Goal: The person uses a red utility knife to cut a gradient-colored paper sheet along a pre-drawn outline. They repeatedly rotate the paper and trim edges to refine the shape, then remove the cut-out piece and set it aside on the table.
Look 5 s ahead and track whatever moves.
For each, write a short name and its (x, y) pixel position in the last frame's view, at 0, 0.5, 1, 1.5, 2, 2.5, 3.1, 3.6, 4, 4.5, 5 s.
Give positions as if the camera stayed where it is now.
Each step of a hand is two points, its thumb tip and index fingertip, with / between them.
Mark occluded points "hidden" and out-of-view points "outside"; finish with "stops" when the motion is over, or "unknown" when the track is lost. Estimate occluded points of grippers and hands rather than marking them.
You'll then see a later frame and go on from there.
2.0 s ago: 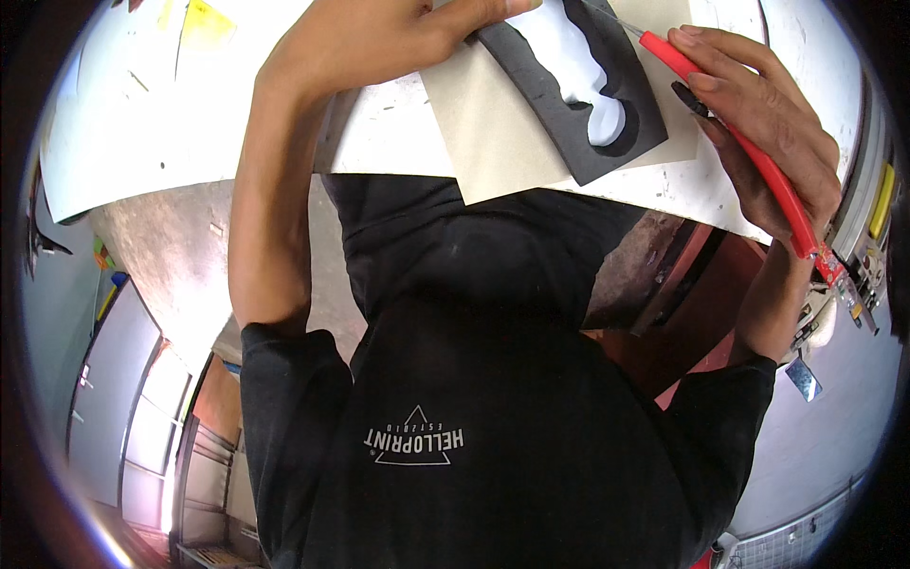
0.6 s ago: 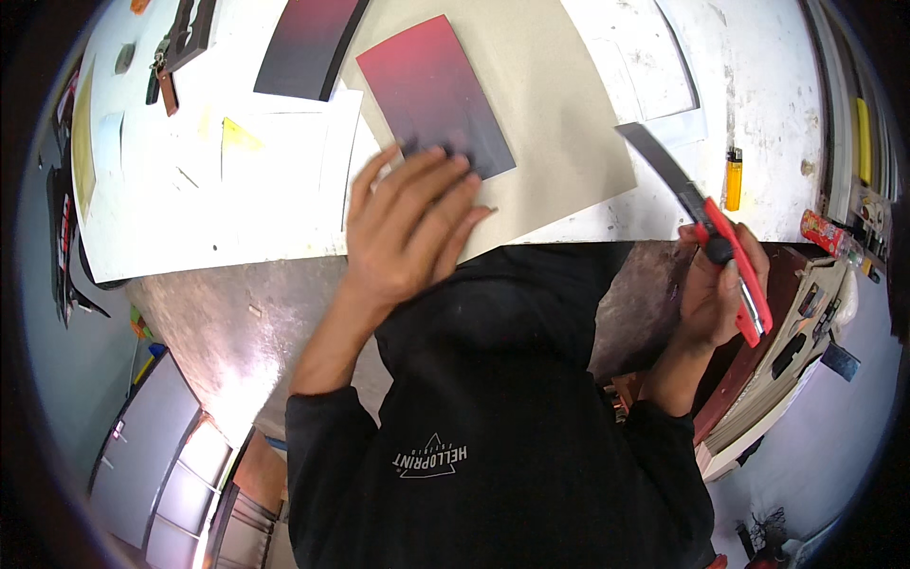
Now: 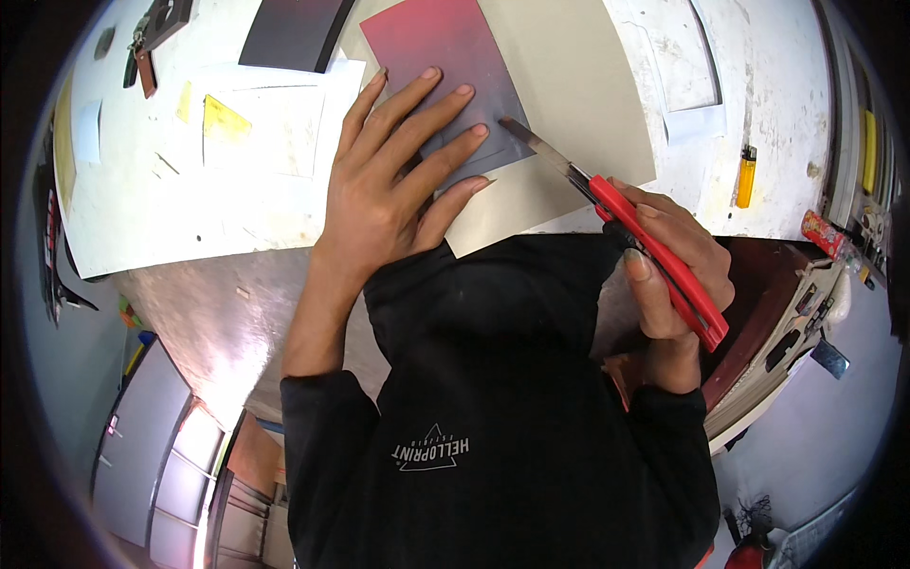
red utility knife: (628, 222) (630, 211) (626, 212) (620, 184) (618, 181) (610, 200) (620, 197) (622, 201) (618, 202) (612, 212) (609, 219)
right hand: (626, 253)/(636, 206) (626, 239)/(636, 194) (623, 237)/(630, 193) (617, 211)/(632, 163) (609, 208)/(627, 162) (599, 222)/(617, 177) (611, 225)/(624, 177) (613, 238)/(628, 178) (611, 230)/(623, 186) (612, 243)/(619, 202) (608, 253)/(619, 211)

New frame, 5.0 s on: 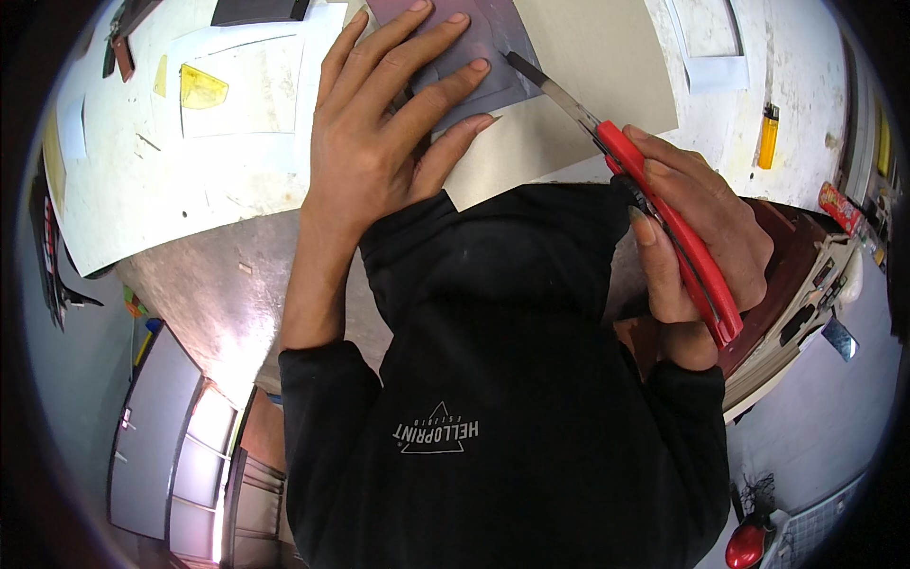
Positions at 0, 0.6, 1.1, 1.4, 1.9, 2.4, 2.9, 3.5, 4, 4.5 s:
red utility knife: (637, 174) (635, 186) (631, 194) (631, 202) (624, 202) (621, 210) (606, 218) (702, 163) (687, 119) (689, 128)
right hand: (637, 214)/(649, 165) (626, 228)/(650, 177) (620, 225)/(643, 178) (618, 233)/(643, 186) (611, 234)/(638, 189) (608, 243)/(638, 200) (594, 252)/(625, 213) (703, 211)/(730, 164) (698, 144)/(705, 96) (702, 148)/(703, 103)

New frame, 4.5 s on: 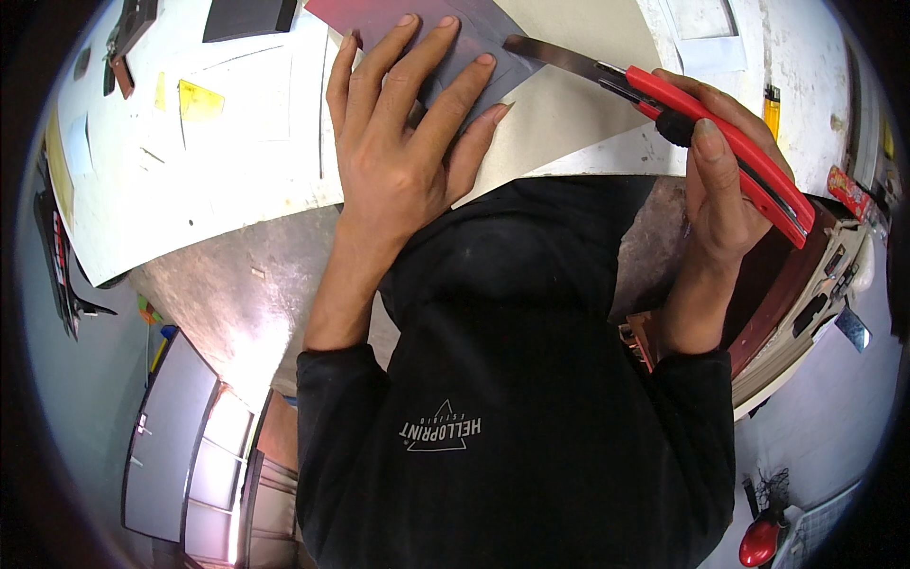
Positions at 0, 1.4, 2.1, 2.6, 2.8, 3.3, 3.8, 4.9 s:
red utility knife: (680, 110) (665, 151) (656, 165) (654, 170) (654, 170) (699, 174) (569, 207) (542, 228)
left hand: (486, 109)/(484, 67) (487, 108)/(490, 66) (486, 108)/(488, 66) (489, 104)/(472, 40) (496, 106)/(429, 18) (500, 110)/(409, 9) (454, 113)/(446, 61) (418, 103)/(443, 63)
right hand: (694, 130)/(693, 82) (660, 171)/(673, 126) (646, 186)/(668, 142) (642, 188)/(670, 140) (647, 187)/(670, 141) (710, 216)/(724, 151) (550, 252)/(587, 216) (530, 260)/(547, 243)

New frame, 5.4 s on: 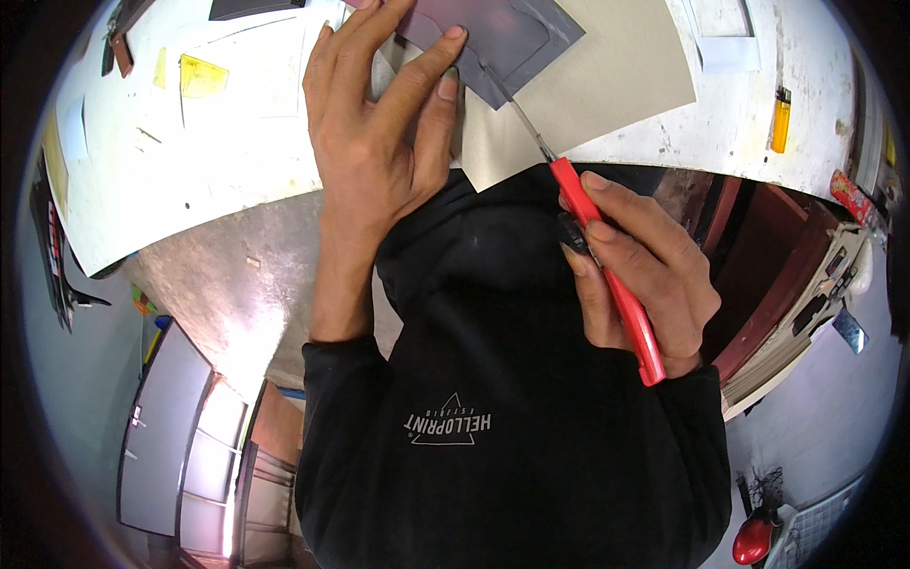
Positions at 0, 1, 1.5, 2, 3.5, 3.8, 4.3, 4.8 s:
red utility knife: (579, 209) (613, 191) (623, 184) (633, 175) (722, 173) (738, 154) (736, 161) (739, 140)
foam block faced with red-black gradient paper: (469, 20) (475, 24) (475, 27) (474, 29) (472, 10) (474, 23) (485, 6) (441, 24)
left hand: (444, 77)/(471, 41) (442, 76)/(466, 41) (443, 76)/(467, 41) (447, 75)/(468, 41) (442, 11)/outside (422, 88)/(356, 56) (500, 82)/outside (486, 44)/outside
right hand: (571, 242)/(587, 220) (610, 238)/(633, 214) (626, 236)/(642, 203) (649, 226)/(654, 189) (726, 222)/(759, 166) (738, 195)/(759, 158) (747, 221)/(756, 160) (768, 231)/(766, 147)

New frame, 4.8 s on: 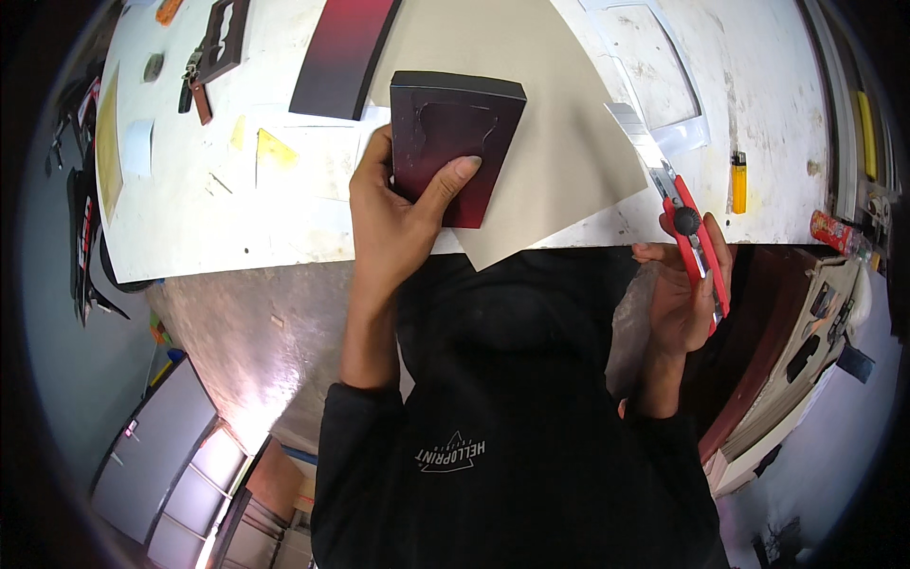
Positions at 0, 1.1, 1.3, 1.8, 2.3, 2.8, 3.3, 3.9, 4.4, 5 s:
red utility knife: (680, 211) (646, 293) (646, 296) (633, 311) (745, 316) (739, 304) (713, 289) (706, 311) (708, 317) (695, 315)
foam block faced with red-black gradient paper: (452, 149) (519, 256) (521, 261) (513, 286) (496, 268) (515, 271) (517, 279) stops
left hand: (480, 166)/(442, 129) (528, 279)/(530, 235) (528, 277)/(526, 229) (514, 255)/(503, 189) (498, 232)/(464, 151) (517, 241)/(451, 167) (523, 246)/(470, 172) (528, 254)/(480, 185) stops
right hand: (709, 279)/(709, 210) (578, 277)/(578, 254) (578, 281)/(579, 256) (566, 302)/(568, 280) (836, 316)/(807, 290) (873, 357)/(863, 366) (869, 357)/(852, 356) (857, 415)/(833, 409) (856, 431)/(829, 420) (844, 429)/(812, 423)

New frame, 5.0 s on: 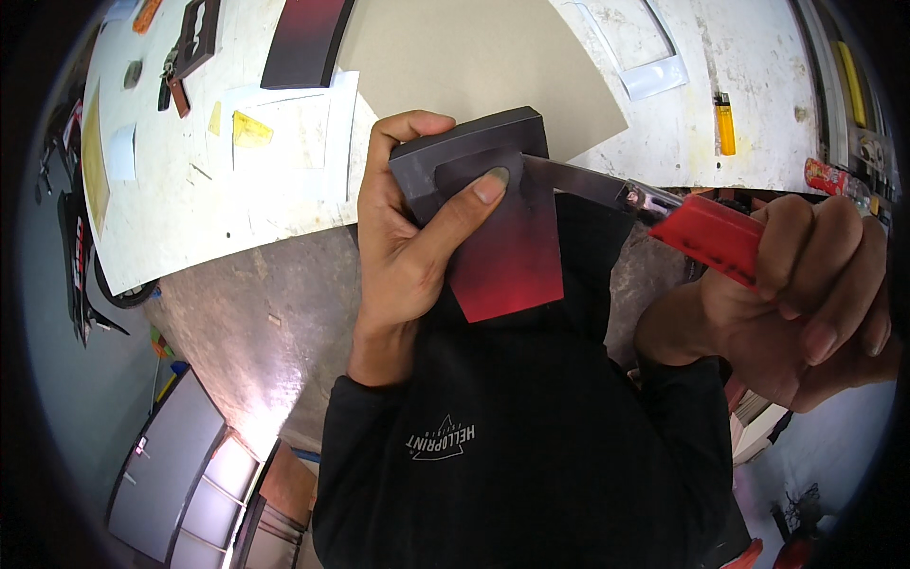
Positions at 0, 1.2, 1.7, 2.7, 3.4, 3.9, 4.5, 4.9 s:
red utility knife: (692, 225) (770, 261) (773, 266) (701, 258) (694, 265) (685, 257) (676, 238) (674, 228)
foam block faced with red-black gradient paper: (485, 215) (413, 225) (496, 233) (481, 236) stops
left hand: (497, 182)/(443, 123) (474, 281)/(530, 373) (476, 298)/(477, 305) (455, 174)/(437, 137) (451, 176)/(447, 146) (451, 179)/(448, 154) (450, 177)/(447, 153) (458, 180)/(454, 156)
right hand: (886, 341)/(852, 333) (881, 287)/(859, 301) (891, 297)/(868, 310) unknown

